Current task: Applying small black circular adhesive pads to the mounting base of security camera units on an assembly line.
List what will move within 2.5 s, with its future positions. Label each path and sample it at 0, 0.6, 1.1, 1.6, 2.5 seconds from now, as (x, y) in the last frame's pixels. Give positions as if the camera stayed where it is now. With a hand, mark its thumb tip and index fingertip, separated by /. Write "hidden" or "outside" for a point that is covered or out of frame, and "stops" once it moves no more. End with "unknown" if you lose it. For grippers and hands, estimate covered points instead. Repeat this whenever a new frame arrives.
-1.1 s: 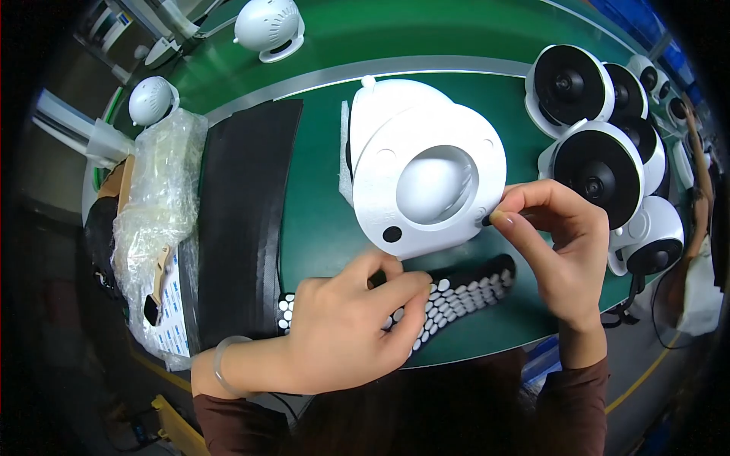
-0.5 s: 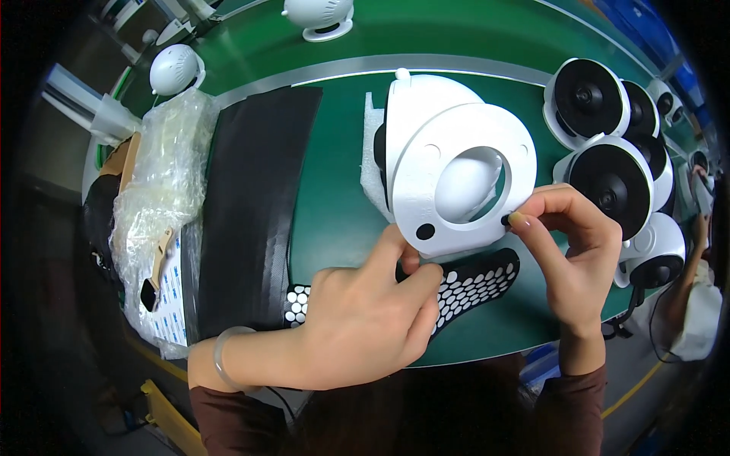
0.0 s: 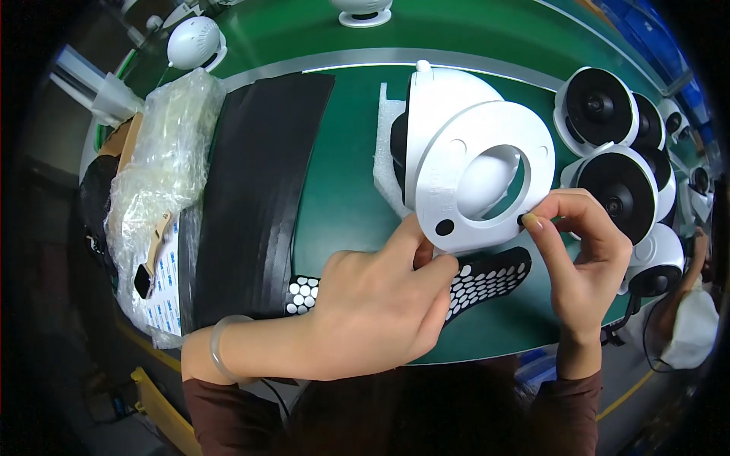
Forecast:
black adhesive pad sheet with white dots: (454, 293) (461, 315) (460, 339) (458, 344) (458, 323)
small black round adhesive pad: (522, 220) (512, 226) (503, 231) stops
left hand: (428, 283)/(444, 274) (433, 301)/(442, 296) (464, 315)/(471, 304) (465, 310)/(467, 300) (451, 291)/(454, 286)
right hand: (532, 220)/(536, 213) (517, 223)/(520, 192) (520, 313)/(525, 294) (505, 307)/(510, 292) (567, 186)/(562, 177)

